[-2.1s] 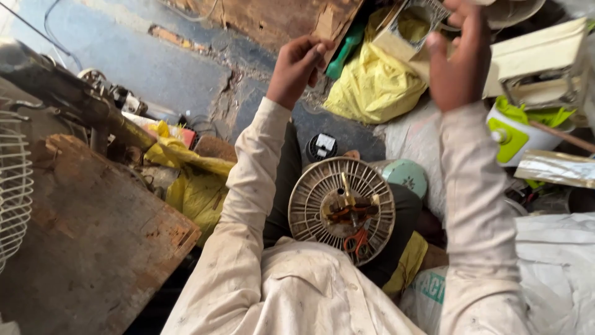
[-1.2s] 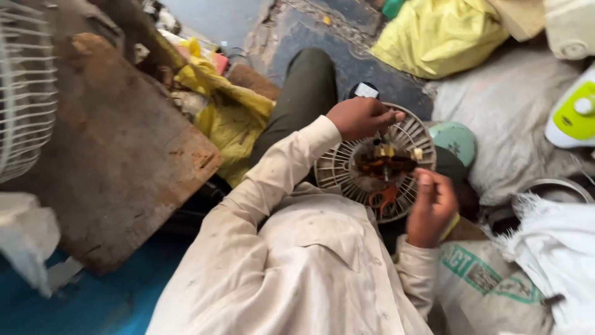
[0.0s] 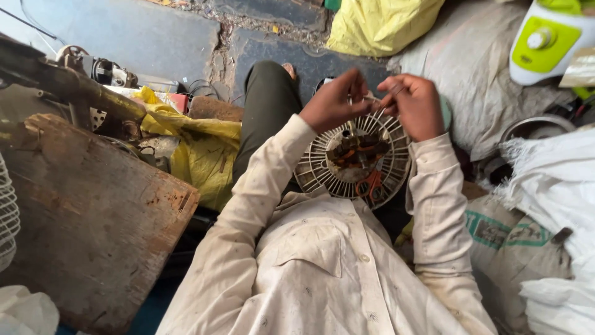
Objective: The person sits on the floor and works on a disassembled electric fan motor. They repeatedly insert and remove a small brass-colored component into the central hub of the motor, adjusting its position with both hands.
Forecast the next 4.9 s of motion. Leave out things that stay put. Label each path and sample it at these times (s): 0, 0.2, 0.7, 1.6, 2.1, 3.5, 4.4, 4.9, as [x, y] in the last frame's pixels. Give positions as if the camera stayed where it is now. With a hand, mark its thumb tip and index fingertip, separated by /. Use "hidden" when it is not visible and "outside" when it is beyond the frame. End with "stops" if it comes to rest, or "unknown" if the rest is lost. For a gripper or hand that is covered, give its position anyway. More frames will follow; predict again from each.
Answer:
fan motor stator with copper windings: [358, 149] [371, 142] [370, 137] [360, 114] [369, 109] [350, 111] [340, 96] [336, 106]
left hand: [373, 103]/[362, 94] [382, 120]/[375, 119] [375, 118]/[376, 119] [387, 66]/[393, 74] [356, 86]/[352, 80] [356, 81]/[347, 84] [348, 32]/[353, 46] [334, 23]/[327, 37]
right hand: [388, 80]/[380, 90] [414, 64]/[402, 74] [424, 122]/[413, 120] [373, 114]/[373, 109] [380, 116]/[382, 116] [410, 49]/[394, 55] [343, 103]/[343, 99] [332, 125]/[337, 107]

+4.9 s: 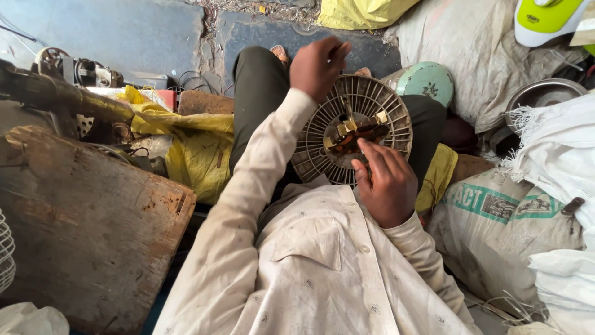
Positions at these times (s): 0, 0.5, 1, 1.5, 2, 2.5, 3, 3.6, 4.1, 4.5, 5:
fan motor stator with copper windings: [357, 135] [350, 133] [353, 130] [356, 131] [351, 123] [324, 143] [326, 137] [331, 137] [325, 139] [312, 135] [312, 135]
left hand: [349, 44]/[342, 56] outside [367, 110]/[357, 112] [355, 109]/[353, 109] [356, 97]/[359, 100] [371, 122]/[364, 118] [347, 92]/[340, 85] [325, 68]/[316, 66] [350, 24]/[338, 25] [380, 11]/[375, 4] [329, 81]/[333, 85]
right hand: [355, 160]/[360, 142] [368, 73]/[364, 77] [419, 84]/[399, 89] [423, 83]/[400, 92] [378, 133]/[369, 130] [343, 135]/[345, 128] [347, 135]/[348, 128] [350, 148]/[349, 133] [364, 123]/[363, 112] [345, 81]/[341, 81] [360, 53]/[351, 59]

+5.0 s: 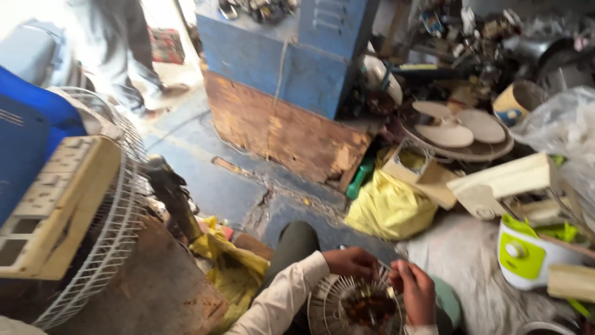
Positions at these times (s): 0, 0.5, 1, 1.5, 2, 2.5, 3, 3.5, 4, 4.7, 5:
fan motor stator with copper windings: [368, 308] [366, 298] [379, 303] [381, 316] [385, 317] [385, 320] [391, 319] [386, 320] [398, 315] [394, 317] [389, 320]
left hand: [378, 276]/[380, 281] [371, 279]/[379, 284] [377, 289]/[380, 292] [377, 302]/[380, 306] [389, 305]/[388, 307] [391, 307]/[389, 309] [418, 293]/[403, 291] [418, 303]/[412, 298] [400, 280]/[390, 278] [388, 267]/[377, 266] [388, 263]/[377, 263]
right hand: [402, 263]/[393, 265] [403, 257]/[392, 261] [421, 274]/[408, 274] [426, 291]/[414, 293] [432, 305]/[418, 307] [422, 308]/[412, 309] [409, 313]/[404, 312] [398, 312]/[400, 314] [395, 327]/[396, 327] [393, 327]/[395, 315] [391, 330]/[393, 316]

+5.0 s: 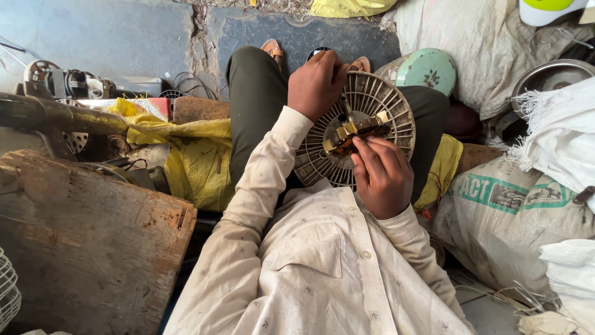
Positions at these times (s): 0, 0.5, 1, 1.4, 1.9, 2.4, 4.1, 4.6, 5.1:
fan motor stator with copper windings: [357, 134] [357, 136] [358, 134] [358, 134] [362, 130] [357, 135] [348, 145] [348, 145] [350, 139]
left hand: [347, 65]/[333, 70] [347, 66]/[334, 70] [348, 66]/[339, 66] [357, 58]/[351, 51] [366, 109]/[360, 104] [362, 118]/[361, 113] unknown
right hand: [356, 153]/[357, 138] [360, 159]/[359, 146] [365, 93]/[374, 86] [358, 71]/[356, 75] [400, 52]/[387, 61] [399, 116]/[389, 115] [362, 104]/[376, 94] [397, 52]/[383, 66] [392, 136]/[381, 140]

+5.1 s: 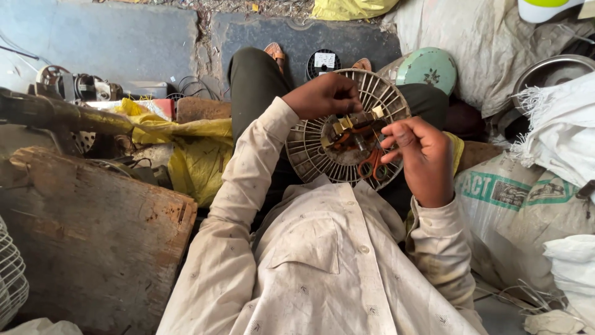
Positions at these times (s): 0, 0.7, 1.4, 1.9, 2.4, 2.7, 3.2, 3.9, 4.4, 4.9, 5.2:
fan motor stator with copper windings: [353, 128] [357, 128] [356, 127] [348, 140] [348, 140] [348, 140] [348, 142] [345, 142] [331, 162] [336, 144] [338, 137]
left hand: [359, 107]/[357, 106] [323, 57]/[339, 51] [324, 40]/[322, 47] unknown
right hand: [395, 122]/[383, 127] [367, 147]/[366, 132] [361, 162]/[362, 135] [381, 131]/[390, 118] [377, 90]/[371, 98] [387, 90]/[375, 102] [398, 101]/[384, 109] [388, 141]/[378, 146] [357, 144]/[354, 142] [343, 153]/[343, 144] [339, 155]/[338, 140]

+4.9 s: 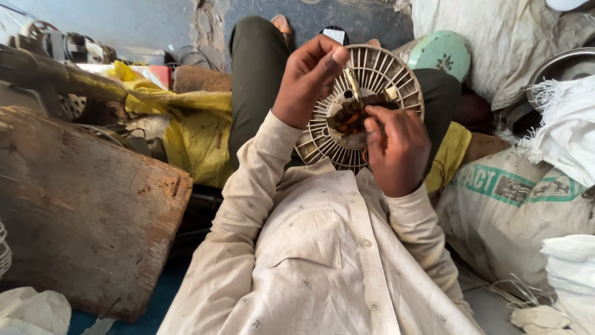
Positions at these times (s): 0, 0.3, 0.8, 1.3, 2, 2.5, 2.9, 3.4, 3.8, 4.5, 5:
left hand: [338, 58]/[339, 66] [335, 42]/[331, 52] [341, 25]/[328, 31] outside [364, 88]/[367, 84] [384, 59]/[376, 67] [425, 65]/[412, 71] [335, 59]/[325, 57] [348, 31]/[336, 30] [318, 38]/[304, 44] [321, 23]/[315, 29]
right hand: [369, 120]/[370, 110] [363, 123]/[364, 107] [365, 132]/[360, 112] [372, 54]/[369, 52] [424, 55]/[412, 61] [407, 105]/[401, 105] [377, 85]/[382, 90] [366, 128]/[365, 117] [372, 123]/[373, 116] [365, 120]/[366, 115] [364, 119]/[364, 118]

